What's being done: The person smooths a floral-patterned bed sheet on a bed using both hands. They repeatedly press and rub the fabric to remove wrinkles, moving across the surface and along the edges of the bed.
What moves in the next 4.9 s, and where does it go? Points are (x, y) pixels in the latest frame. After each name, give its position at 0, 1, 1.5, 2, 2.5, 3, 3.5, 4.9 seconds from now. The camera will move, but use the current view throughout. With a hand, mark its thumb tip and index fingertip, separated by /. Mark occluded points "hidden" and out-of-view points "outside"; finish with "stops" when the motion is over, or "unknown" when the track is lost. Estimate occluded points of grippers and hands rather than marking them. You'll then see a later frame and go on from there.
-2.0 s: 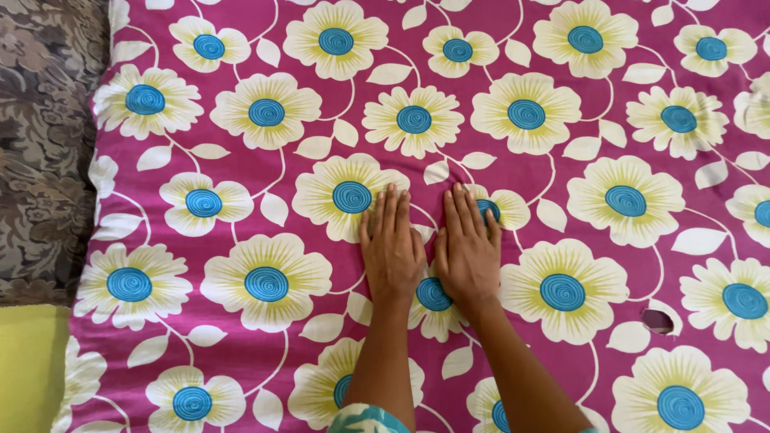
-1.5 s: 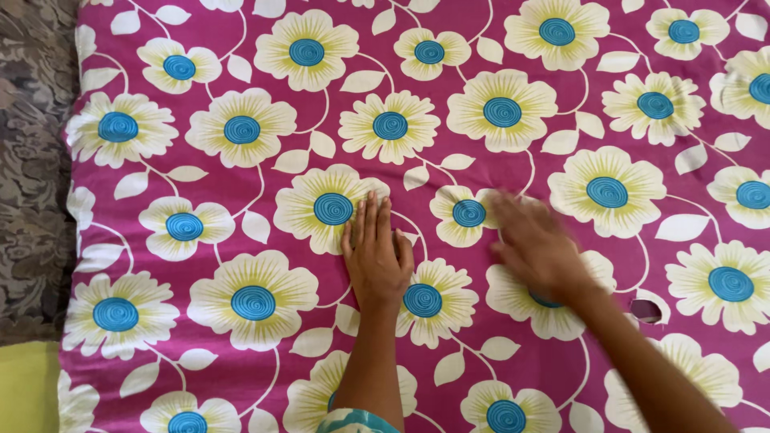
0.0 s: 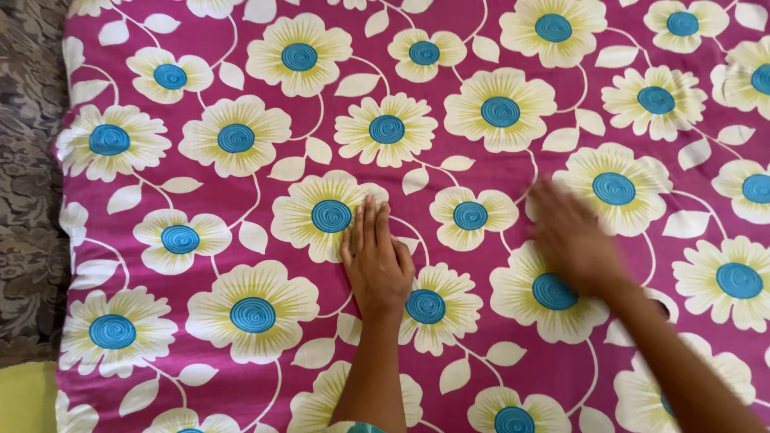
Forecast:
magenta floral bed sheet: (419, 216) (438, 213) (460, 199) (508, 183) (560, 183) (587, 192) (568, 192) (579, 191)
left hand: (392, 238)/(383, 204) (389, 236)/(382, 201) (391, 234)/(385, 202) (491, 224)/(483, 190) (620, 233)/(614, 191) (563, 219)/(565, 180) (539, 237)/(554, 195) (491, 227)/(499, 183)
right hand: (541, 232)/(541, 193) (683, 224)/(718, 197) (515, 244)/(507, 202) (636, 187)/(673, 151) (753, 198)/outside (579, 207)/(591, 166) (692, 199)/(741, 173) (592, 209)/(606, 165)

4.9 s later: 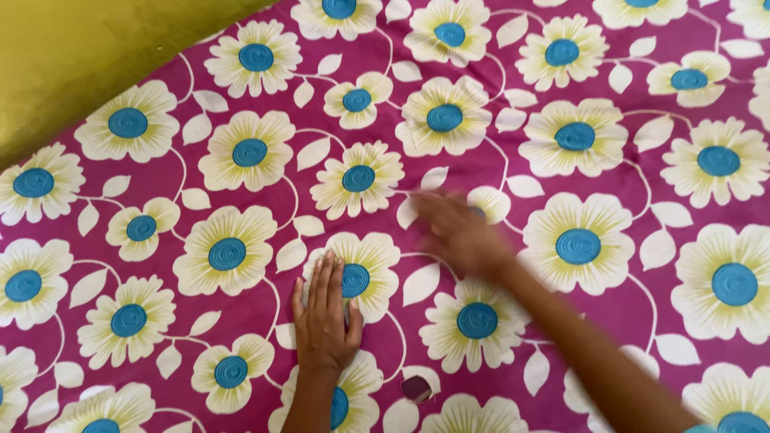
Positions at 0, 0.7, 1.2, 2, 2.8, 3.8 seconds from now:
magenta floral bed sheet: (407, 231) (408, 237) (405, 220) (527, 183) (573, 158) (560, 153)
left hand: (349, 301)/(336, 258) (349, 301)/(335, 258) (352, 302)/(338, 260) (510, 193)/(494, 152) (505, 215)/(495, 171) (502, 217)/(493, 175)
right hand: (425, 241)/(416, 197) (406, 279)/(394, 234) (537, 181)/(552, 138) (585, 174)/(592, 131) (629, 149)/(656, 109) (619, 151)/(633, 117)

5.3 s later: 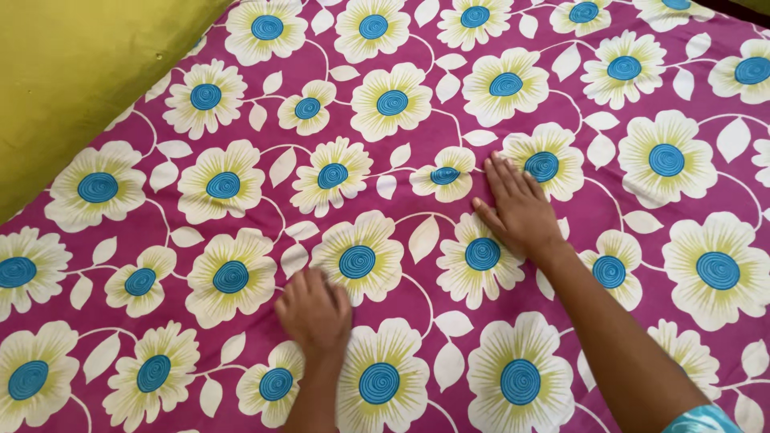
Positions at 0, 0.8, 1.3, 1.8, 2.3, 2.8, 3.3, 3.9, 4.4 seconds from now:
magenta floral bed sheet: (411, 231) (456, 197) (444, 180) (438, 165) (458, 155) (485, 136) (499, 130) (520, 98) (517, 79)
left hand: (339, 286)/(326, 272) (432, 211)/(408, 171) (434, 202)/(410, 163) (440, 194)/(417, 154) (439, 188)/(418, 150) (448, 185)/(428, 147) (461, 153)/(437, 129) (521, 92)/(498, 55) (526, 86)/(505, 52)
right hand: (473, 205)/(484, 162) (465, 212)/(481, 171) (469, 191)/(465, 156) (456, 195)/(444, 158) (538, 109)/(567, 78) (512, 150)/(506, 115) (531, 132)/(538, 92) (554, 106)/(544, 75) (559, 81)/(562, 45)

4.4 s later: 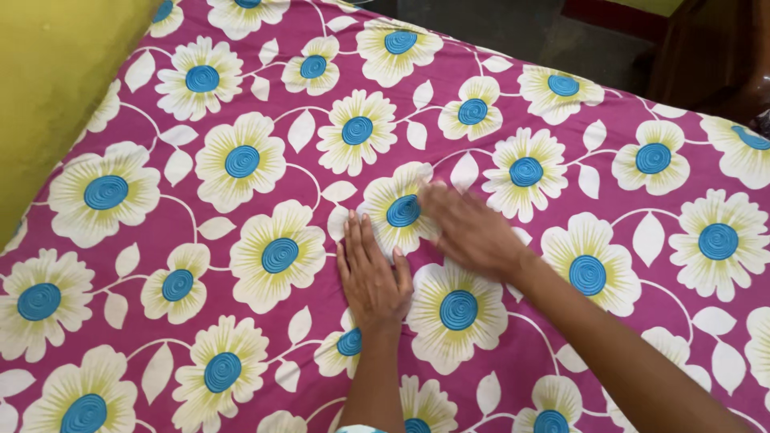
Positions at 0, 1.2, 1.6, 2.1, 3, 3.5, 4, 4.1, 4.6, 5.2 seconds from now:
magenta floral bed sheet: (383, 243) (399, 230) (409, 221) (416, 205) (415, 176) (422, 175) (415, 170) stops
left hand: (396, 250)/(360, 215) (392, 247)/(356, 209) (390, 250)/(354, 212) (436, 178)/(417, 154) (460, 168)/(419, 130) (449, 163)/(419, 130) stops
right hand: (431, 236)/(425, 189) (432, 256)/(408, 217) (483, 155)/(489, 108) (467, 238)/(449, 194) (498, 178)/(471, 154) (487, 184)/(464, 152) (530, 87)/(533, 50) (492, 155)/(475, 112) (545, 69)/(574, 38) (557, 78)/(579, 49)

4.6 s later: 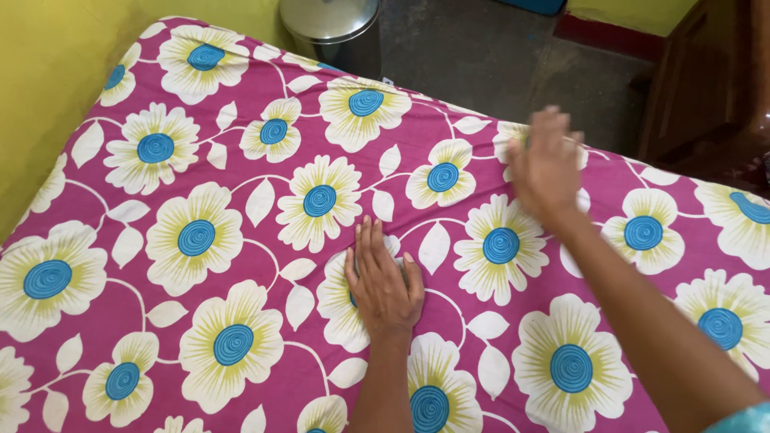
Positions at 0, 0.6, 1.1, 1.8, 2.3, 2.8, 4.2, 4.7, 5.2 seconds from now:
magenta floral bed sheet: (361, 265) (364, 270) (364, 270) (362, 270) (360, 282) outside stops
left hand: (406, 257)/(375, 222) (403, 258)/(372, 224) (400, 261)/(370, 224) (394, 257)/(363, 222) (394, 261)/(368, 226) (379, 265)/(340, 228) unknown
right hand: (505, 146)/(535, 112) (518, 156)/(541, 121) (450, 245)/(432, 205) (449, 239)/(429, 201) (467, 214)/(464, 173) (438, 210)/(440, 199) unknown

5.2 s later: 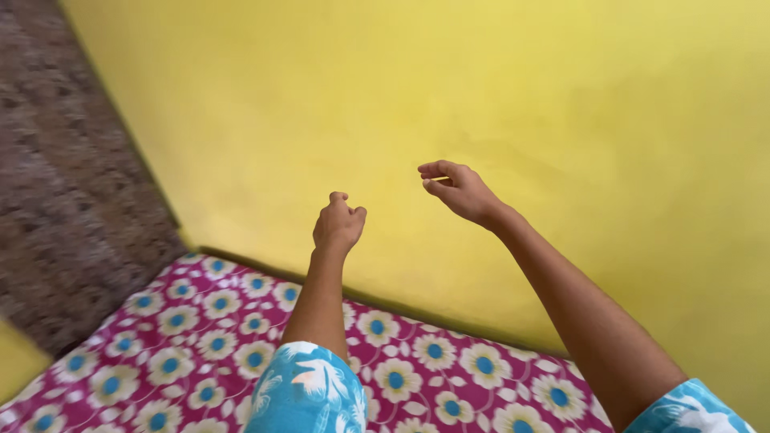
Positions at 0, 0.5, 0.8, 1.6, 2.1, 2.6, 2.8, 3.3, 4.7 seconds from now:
left hand: (358, 211)/(343, 197) (264, 200)/(251, 192) (238, 196)/(229, 190) (181, 180)/(163, 176) (151, 167)/(140, 166) (147, 166)/(141, 169) (147, 161)/(137, 162) (148, 164)/(141, 164) (175, 172)/(171, 170)
right hand: (427, 182)/(423, 171) (294, 178)/(296, 169) (256, 187)/(262, 175) (197, 165)/(205, 158) (166, 150)/(178, 144) (163, 136)/(170, 132) (163, 139)/(170, 134) (168, 150)/(171, 142) (194, 160)/(197, 155)

